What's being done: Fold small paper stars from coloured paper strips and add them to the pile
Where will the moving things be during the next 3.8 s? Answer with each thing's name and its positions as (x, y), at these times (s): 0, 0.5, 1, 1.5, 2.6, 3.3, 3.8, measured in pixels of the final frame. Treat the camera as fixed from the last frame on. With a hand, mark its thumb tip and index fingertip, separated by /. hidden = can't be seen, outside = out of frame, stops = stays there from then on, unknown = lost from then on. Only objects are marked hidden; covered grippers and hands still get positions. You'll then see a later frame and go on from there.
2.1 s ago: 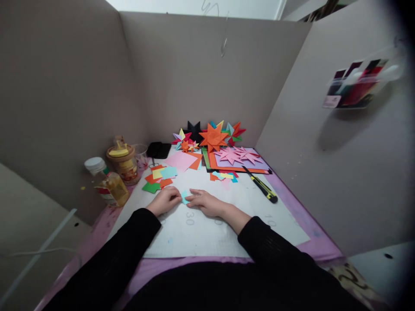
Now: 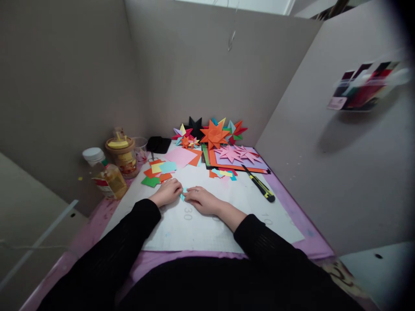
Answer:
left hand: (183, 189)/(181, 192) (182, 191)/(180, 193) (182, 190)/(181, 193) (182, 190)/(181, 192) (182, 190)/(181, 192) (180, 188)/(181, 187) (177, 186)/(179, 183)

